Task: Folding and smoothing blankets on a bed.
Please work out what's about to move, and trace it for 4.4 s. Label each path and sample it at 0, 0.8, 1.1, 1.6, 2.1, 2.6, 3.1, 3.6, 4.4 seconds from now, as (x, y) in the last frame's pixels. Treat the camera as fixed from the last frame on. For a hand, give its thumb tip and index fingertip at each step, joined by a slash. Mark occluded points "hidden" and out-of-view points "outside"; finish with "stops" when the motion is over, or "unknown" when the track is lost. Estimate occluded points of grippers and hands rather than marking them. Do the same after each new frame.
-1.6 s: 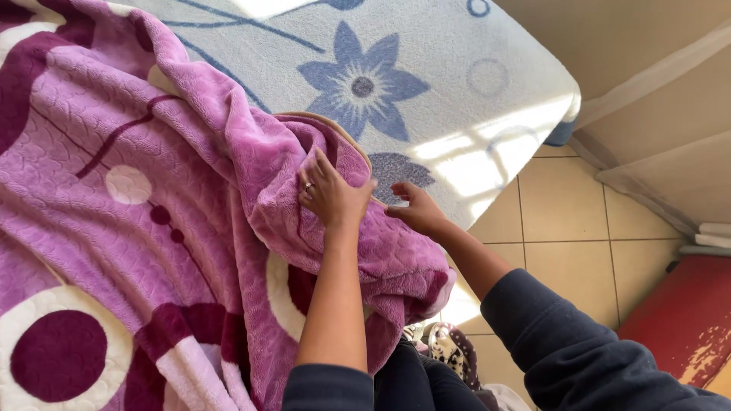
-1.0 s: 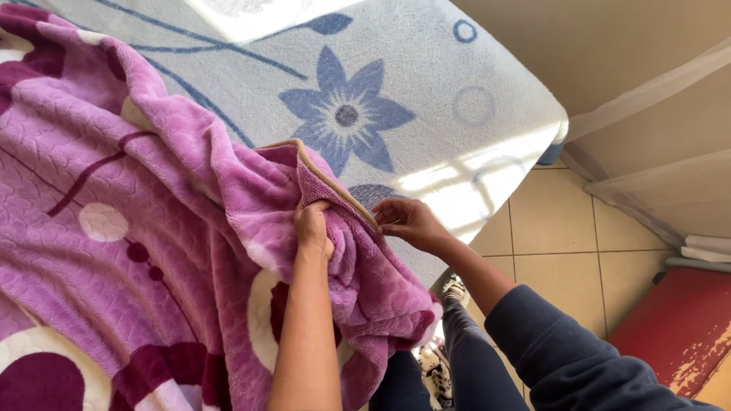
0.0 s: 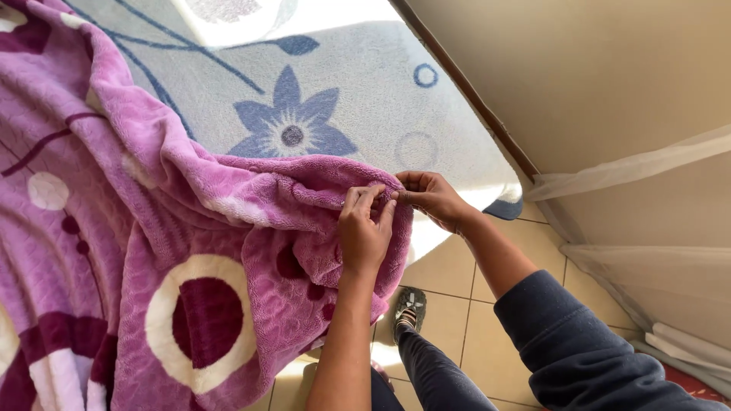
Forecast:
purple patterned fleece blanket: (154, 245) (137, 293) stops
left hand: (390, 197)/(385, 188) (282, 261)/(282, 259) (211, 382)/(205, 376) outside outside outside outside outside outside
right hand: (396, 195)/(387, 182) (334, 239)/(332, 217) (235, 371)/(224, 356) outside outside outside outside outside outside

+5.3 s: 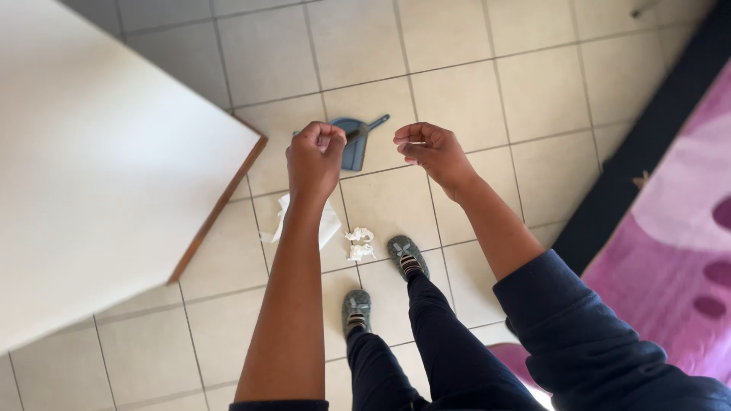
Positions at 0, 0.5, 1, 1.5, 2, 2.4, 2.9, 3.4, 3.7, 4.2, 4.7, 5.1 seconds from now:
purple patterned fleece blanket: (674, 251) (674, 251) (674, 251) (674, 251) (674, 251) (674, 251) (674, 251) outside outside outside outside outside
left hand: (340, 133)/(340, 137) (516, 236)/(515, 234) outside outside outside outside outside outside outside outside outside outside
right hand: (402, 148)/(398, 137) (539, 274)/(539, 256) outside outside outside outside outside outside outside outside outside outside

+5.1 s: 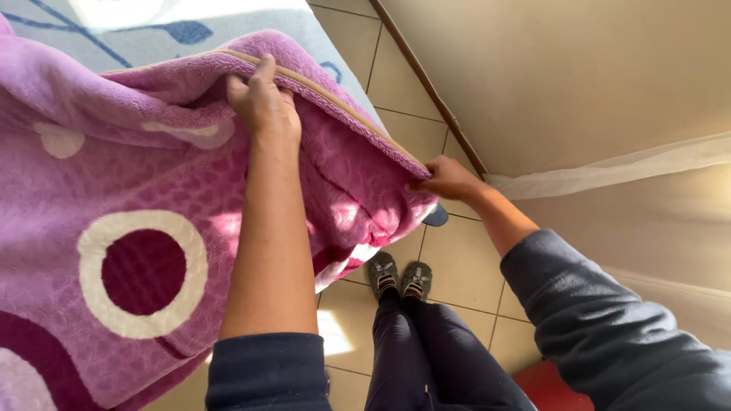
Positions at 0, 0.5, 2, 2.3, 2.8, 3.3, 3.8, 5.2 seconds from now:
purple patterned fleece blanket: (171, 205) (214, 190) (323, 160) (306, 173) (268, 209) (288, 220) (298, 224) (195, 180)
left hand: (266, 58)/(246, 56) (383, 128)/(378, 128) (424, 68)/(411, 68) (419, 103)/(407, 100) (386, 202)/(377, 189) (406, 214)/(390, 190) (416, 214)/(415, 204) (271, 61)/(266, 48)
right hand: (410, 189)/(411, 180) (391, 180)/(382, 166) (492, 123)/(490, 125) (464, 163)/(462, 140) (422, 204)/(406, 165) (434, 194)/(428, 180) (456, 188)/(442, 189) (289, 68)/(281, 34)

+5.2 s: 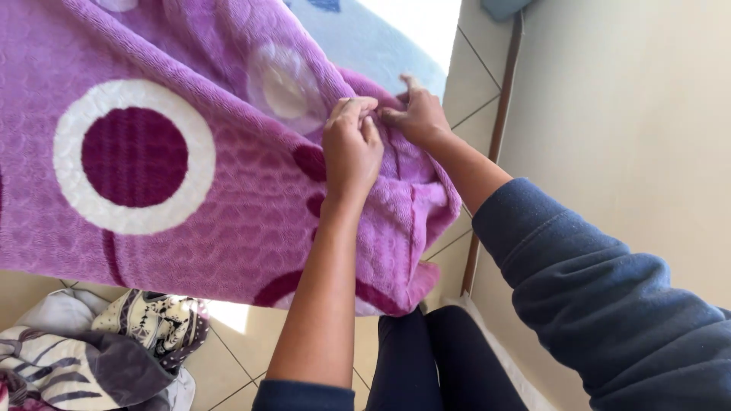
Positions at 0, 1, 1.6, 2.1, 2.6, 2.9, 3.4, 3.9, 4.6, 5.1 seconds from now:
purple patterned fleece blanket: (200, 166) (234, 12) (275, 29) (276, 79) (276, 108) (276, 108) (272, 42) outside outside outside
left hand: (367, 117)/(373, 101) (486, 4)/outside (437, 13)/outside (427, 63)/(404, 24) (449, 152)/(443, 141) (441, 129)/(435, 110) outside outside outside outside
right hand: (382, 114)/(403, 75) outside outside (452, 57)/(451, 66) (476, 93)/(509, 43) (434, 106)/(436, 100) outside outside outside outside

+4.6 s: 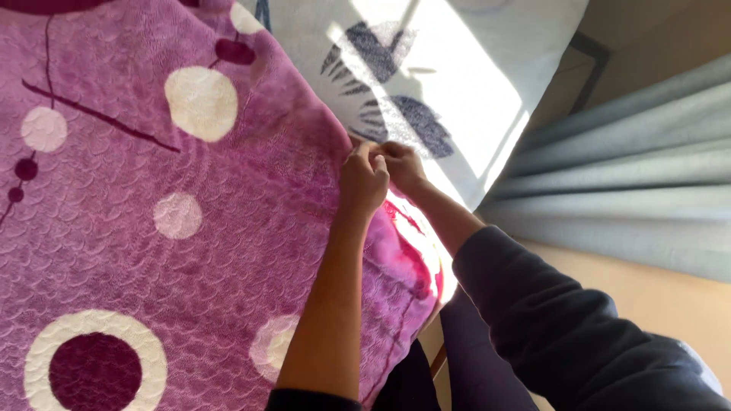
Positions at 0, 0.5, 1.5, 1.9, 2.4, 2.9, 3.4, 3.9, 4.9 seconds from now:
purple patterned fleece blanket: (171, 217) (196, 151) (246, 85) outside outside outside outside outside outside
left hand: (374, 154)/(375, 141) (375, 91)/(340, 86) outside (496, 40)/(505, 19) outside outside outside outside outside
right hand: (376, 159)/(370, 155) (421, 127)/(416, 128) (493, 11)/outside outside outside outside outside outside outside

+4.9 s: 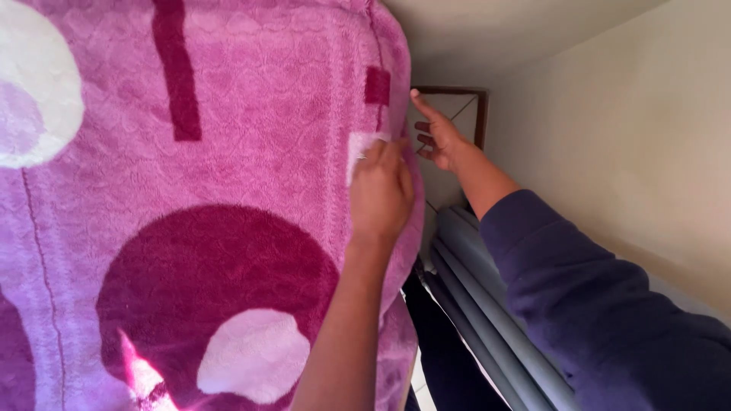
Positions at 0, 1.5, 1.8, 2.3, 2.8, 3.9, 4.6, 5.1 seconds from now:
purple patterned fleece blanket: (200, 200) (188, 250) (157, 334) outside outside outside outside outside
left hand: (399, 162)/(406, 143) (360, 212)/(341, 172) (320, 292)/(286, 257) (340, 385)/(298, 359) (328, 394)/(338, 391) outside outside/(350, 407) outside/(349, 409)
right hand: (416, 94)/(422, 105) (409, 146)/(409, 147) (406, 251)/(387, 242) (408, 290)/(395, 277) (443, 318)/(439, 303) (428, 328)/(442, 299) (401, 346)/(382, 341) (435, 311)/(445, 310)

